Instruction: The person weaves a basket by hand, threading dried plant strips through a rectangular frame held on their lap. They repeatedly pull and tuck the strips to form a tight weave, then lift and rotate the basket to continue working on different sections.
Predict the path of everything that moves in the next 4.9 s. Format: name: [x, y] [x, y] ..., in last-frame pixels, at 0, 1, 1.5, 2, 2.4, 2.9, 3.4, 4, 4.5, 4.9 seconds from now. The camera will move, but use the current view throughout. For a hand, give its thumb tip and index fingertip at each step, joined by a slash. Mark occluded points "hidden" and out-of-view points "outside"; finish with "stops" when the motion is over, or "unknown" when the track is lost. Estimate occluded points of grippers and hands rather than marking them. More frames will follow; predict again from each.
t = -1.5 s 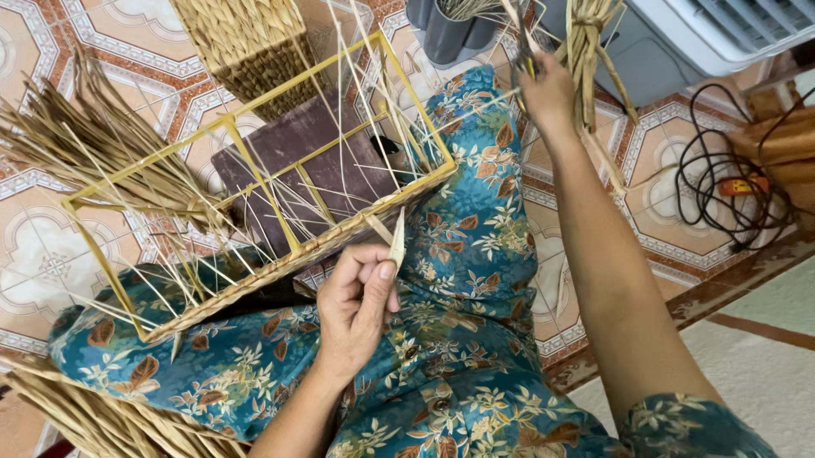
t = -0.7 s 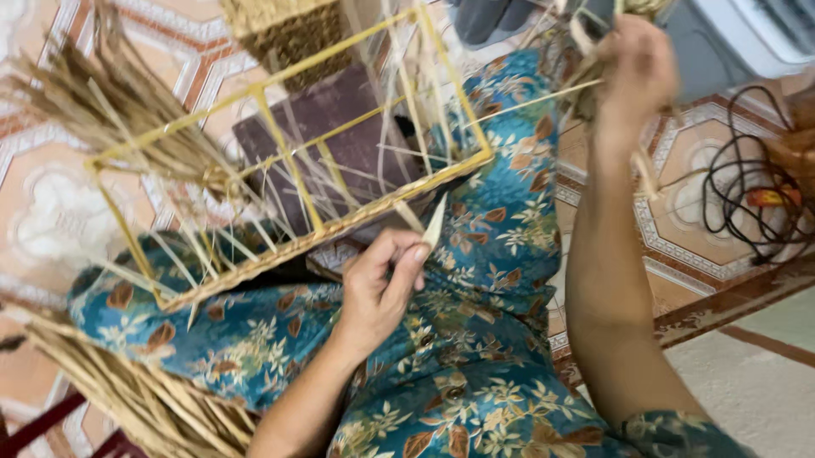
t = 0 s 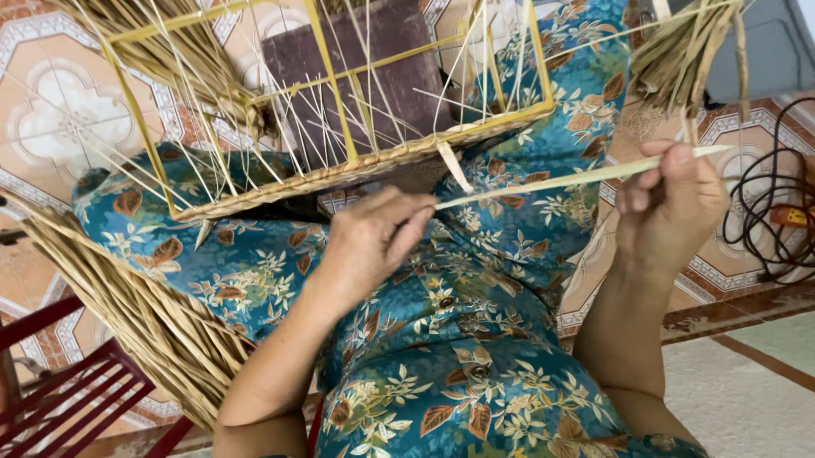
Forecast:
yellow rectangular basket frame: [329, 102] [329, 102] [313, 102] [314, 100] stops
dried plant strip: [573, 178] [458, 204] [474, 149] [467, 145] [460, 142] [470, 152] [505, 174] [434, 46] [451, 43] [423, 53]
left hand: [430, 215]/[432, 204] [452, 217]/[450, 196] [425, 158]/[419, 141] [408, 163]/[416, 144] [430, 148]/[419, 140] [440, 151]/[419, 148] [431, 141]/[420, 142] [442, 141]/[424, 145] [435, 139]/[421, 146] [432, 137]/[417, 146]
right hand: [685, 152]/[655, 157] [467, 207]/[469, 192] [493, 147]/[493, 136] [480, 146]/[488, 137] [479, 158]/[484, 137] [450, 137]/[449, 126] [501, 176]/[495, 154] [541, 65]/[516, 30] [508, 92]/[482, 84] [451, 85]/[428, 86]

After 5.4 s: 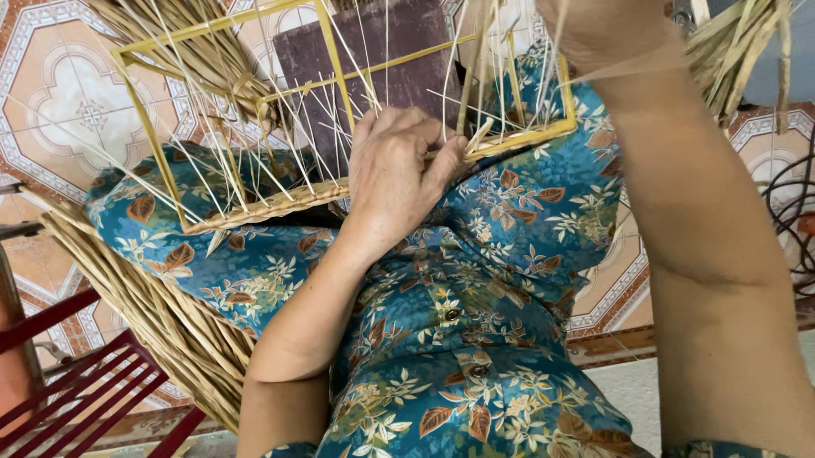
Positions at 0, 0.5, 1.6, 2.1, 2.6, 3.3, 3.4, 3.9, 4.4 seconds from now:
dried plant strip: [474, 57] [471, 67] [472, 69] [471, 71] [465, 75] [468, 83] [461, 82] [468, 71] [467, 68]
left hand: [461, 143]/[446, 150] [462, 145]/[448, 146] [459, 164]/[453, 139] [455, 164]/[449, 143] [448, 169]/[443, 138] [454, 168]/[442, 133] [454, 170]/[442, 136] [460, 146]/[447, 150] [459, 149]/[446, 150]
right hand: [495, 11]/[485, 7] [463, 60]/[464, 65] [462, 58]/[464, 69] [461, 63]/[466, 75] [455, 71]/[459, 81] [459, 108]/[462, 98] [463, 119]/[464, 111] [673, 72]/[651, 82] [525, 56]/[503, 59]

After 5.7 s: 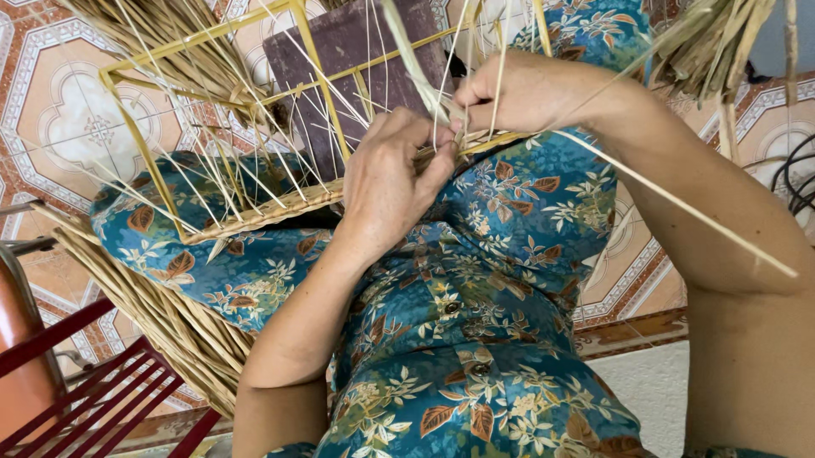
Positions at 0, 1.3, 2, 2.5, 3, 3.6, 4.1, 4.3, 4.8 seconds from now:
dried plant strip: [423, 79] [542, 269] [595, 214] [597, 147] [425, 25] [423, 33] [440, 29] [450, 41] [475, 70]
left hand: [450, 149]/[441, 142] [445, 147]/[432, 151] [442, 173]/[451, 145] [448, 166]/[451, 131] [459, 147]/[443, 129] [447, 109]/[438, 114] [449, 112]/[455, 93] [451, 156]/[451, 132] [454, 156]/[451, 145]
right hand: [458, 126]/[456, 127] [574, 292]/[578, 287] [537, 208]/[520, 201] [522, 159]/[508, 162] [458, 84]/[452, 59] [532, 80]/[504, 73] [471, 27]/[438, 17] unknown

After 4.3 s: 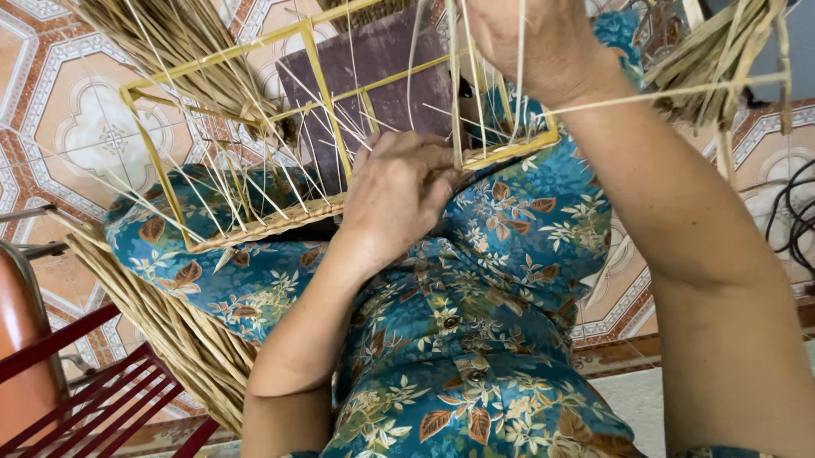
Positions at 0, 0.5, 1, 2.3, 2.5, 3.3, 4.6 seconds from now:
dried plant strip: [451, 69] [474, 95] [472, 74] [466, 117] [465, 121] [538, 290] [476, 57]
left hand: [450, 174]/[451, 152] [453, 174]/[451, 164] [469, 169]/[457, 164] [458, 185]/[449, 164] [454, 169]/[448, 166] [453, 159]/[443, 169] [465, 146]/[451, 157]

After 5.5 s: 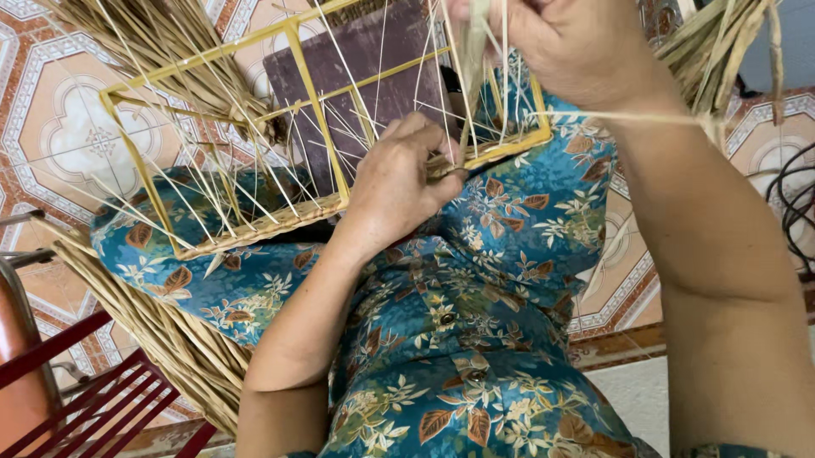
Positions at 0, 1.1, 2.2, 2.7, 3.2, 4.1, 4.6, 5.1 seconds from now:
dried plant strip: hidden [465, 74] [532, 253] [564, 251] [601, 234] [440, 51] [459, 61] [471, 53]
left hand: [453, 178]/[446, 162] [451, 174]/[446, 144] [461, 165]/[445, 162] [466, 162]/[443, 150] [466, 161]/[453, 160] [460, 133]/[457, 143] [457, 130]/[458, 136] [475, 169]/[462, 159]

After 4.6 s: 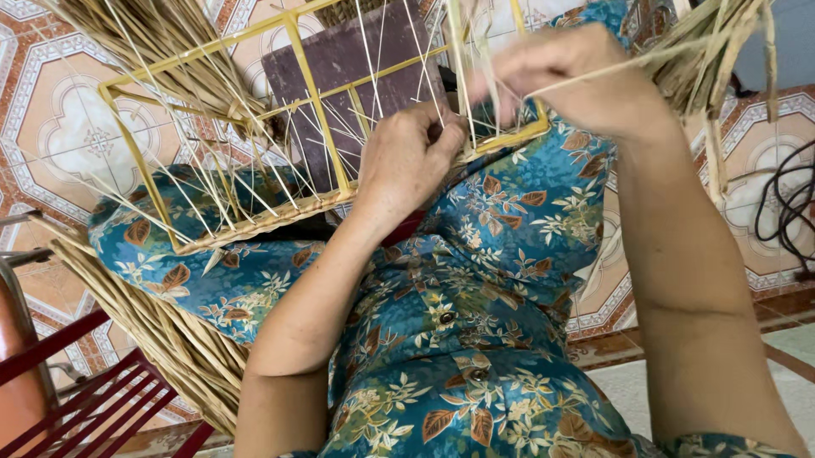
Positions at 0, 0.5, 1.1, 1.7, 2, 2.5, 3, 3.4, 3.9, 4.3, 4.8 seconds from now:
dried plant strip: [458, 57] [470, 49] [488, 65] [488, 71] [476, 88] [479, 101] [547, 239] [503, 232] [509, 237] [438, 33] [458, 58]
left hand: [457, 126]/[457, 132] [475, 164]/[462, 154] [487, 159]/[470, 155] [482, 167]/[461, 136] [479, 168]/[459, 147] [464, 144]/[458, 148] [463, 142]/[453, 148] [464, 138]/[453, 144] [472, 137]/[476, 136] [482, 142]/[465, 140] [475, 122]/[465, 141]
right hand: [505, 76]/[480, 78] [483, 9]/[474, 23] [484, 64]/[472, 78] [483, 59]/[477, 73] [471, 85]/[473, 93] [549, 117]/[537, 114] [609, 285]/[592, 300] [501, 193]/[491, 186] [506, 215]/[491, 211] [597, 53]/[596, 1] [554, 128]/[541, 147]

